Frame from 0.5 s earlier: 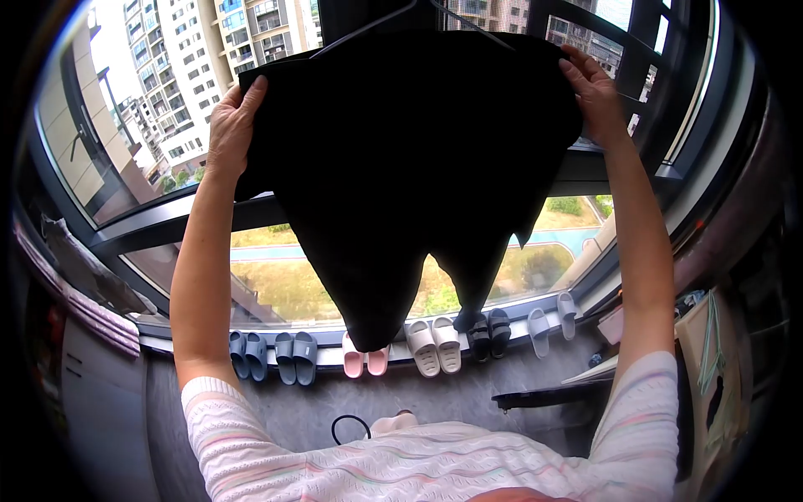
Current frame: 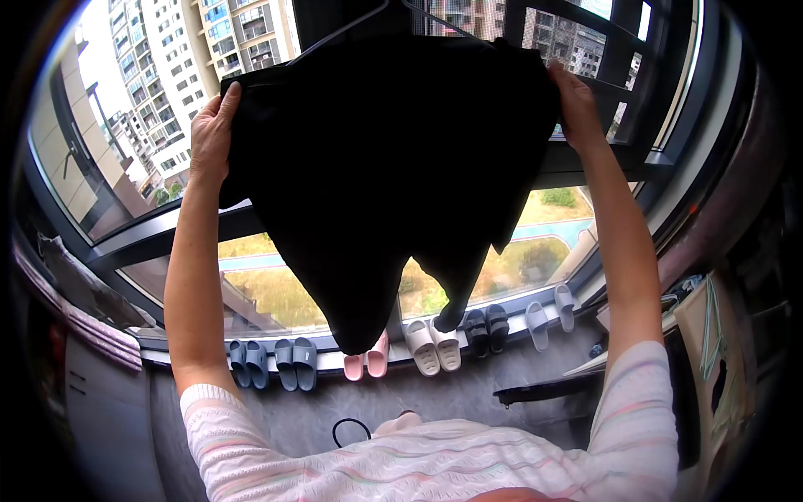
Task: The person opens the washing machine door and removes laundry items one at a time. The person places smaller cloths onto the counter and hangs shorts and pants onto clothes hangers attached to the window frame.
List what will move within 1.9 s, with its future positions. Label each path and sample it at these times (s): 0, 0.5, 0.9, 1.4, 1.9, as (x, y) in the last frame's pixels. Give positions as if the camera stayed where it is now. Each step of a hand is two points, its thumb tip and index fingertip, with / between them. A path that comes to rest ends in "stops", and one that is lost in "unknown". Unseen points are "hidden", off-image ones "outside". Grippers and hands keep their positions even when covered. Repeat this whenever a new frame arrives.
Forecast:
black pants: (389, 163) (395, 163) (379, 164) (387, 166) (390, 185)
left hand: (234, 88)/(245, 93) (233, 89)/(256, 97) (205, 104)/(235, 118) (214, 128)/(231, 142) (307, 274)/(301, 265)
right hand: (555, 66)/(540, 70) (564, 97)/(552, 98) (555, 99)/(542, 97) (558, 121)/(548, 121) (494, 232)/(498, 227)

